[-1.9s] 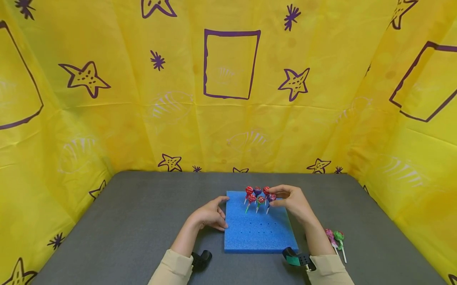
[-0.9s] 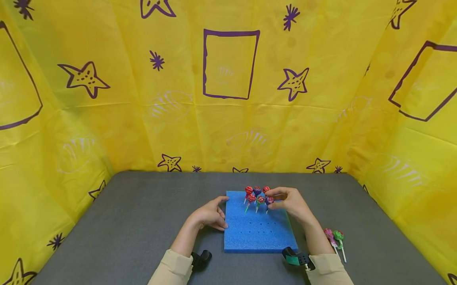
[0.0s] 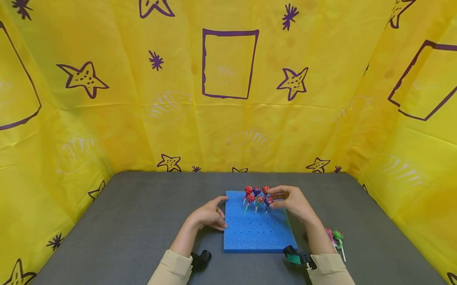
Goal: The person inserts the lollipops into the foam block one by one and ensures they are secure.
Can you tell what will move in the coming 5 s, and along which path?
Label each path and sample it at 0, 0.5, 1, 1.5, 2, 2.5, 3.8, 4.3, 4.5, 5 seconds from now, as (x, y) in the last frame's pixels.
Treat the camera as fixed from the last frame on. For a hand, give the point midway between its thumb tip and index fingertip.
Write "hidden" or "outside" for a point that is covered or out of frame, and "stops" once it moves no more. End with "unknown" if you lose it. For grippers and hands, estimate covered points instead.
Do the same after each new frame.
green lollipop: (338, 236) (338, 236) (338, 236) (338, 236) (338, 236) (338, 236) (336, 233) (336, 232) (337, 229) (338, 221)
right hand: (267, 200) (275, 196) (289, 195) (301, 200) (319, 210) (335, 224) (336, 235) (336, 233) (337, 230) (339, 223)

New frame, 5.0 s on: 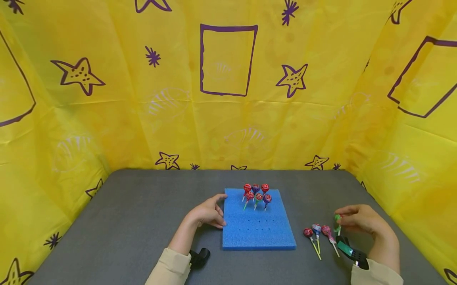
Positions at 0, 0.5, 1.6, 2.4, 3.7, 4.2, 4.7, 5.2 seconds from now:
green lollipop: (337, 219) (337, 207) (290, 188) (269, 193) (255, 205) (252, 208) stops
right hand: (337, 220) (335, 207) (289, 188) (267, 194) (251, 206) (248, 210) (247, 212) (254, 206)

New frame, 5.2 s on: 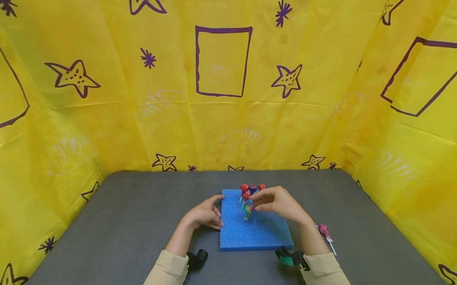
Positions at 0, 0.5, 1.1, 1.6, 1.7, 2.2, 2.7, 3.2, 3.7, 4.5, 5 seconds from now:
pink lollipop: (323, 230) (323, 230) (323, 230) (323, 230) (323, 229) (322, 230) (322, 230) (322, 229) (323, 228) (323, 211) (316, 204)
right hand: (251, 206) (295, 205) (326, 223) (324, 227) (323, 229) (322, 230) (321, 230) (321, 232) (323, 231) (321, 214) (315, 205)

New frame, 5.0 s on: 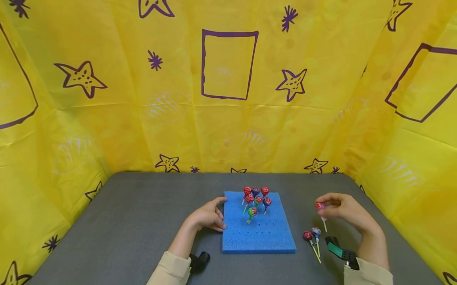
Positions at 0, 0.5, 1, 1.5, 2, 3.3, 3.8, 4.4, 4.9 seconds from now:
pink lollipop: (320, 207) (309, 202) (297, 198) (283, 199) (272, 205) (265, 213) stops
right hand: (318, 209) (305, 204) (293, 200) (281, 202) (270, 207) (262, 215) (261, 216) (263, 213) (271, 209)

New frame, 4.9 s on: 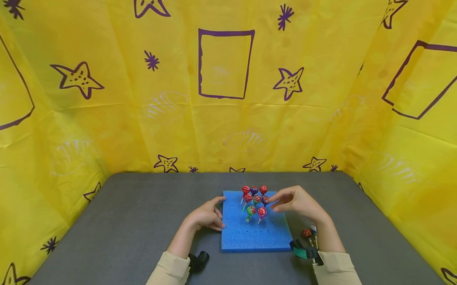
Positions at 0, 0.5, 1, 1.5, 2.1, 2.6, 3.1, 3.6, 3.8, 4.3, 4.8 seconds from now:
right hand: (269, 208) (283, 203) (297, 202) (307, 209) (313, 223) (314, 229) (313, 232) (313, 233) (313, 234) (314, 232) (313, 226)

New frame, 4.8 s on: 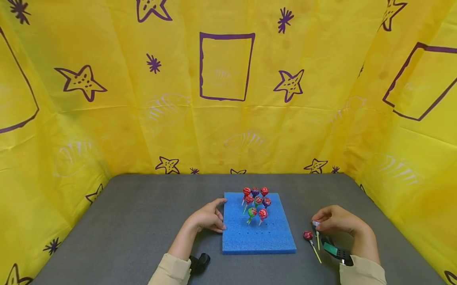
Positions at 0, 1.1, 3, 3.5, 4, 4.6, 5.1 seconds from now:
light blue and white lollipop: (316, 224) (312, 205) (277, 203) (273, 208) (272, 210) stops
right hand: (314, 228) (308, 206) (274, 206) (270, 211) (268, 214) stops

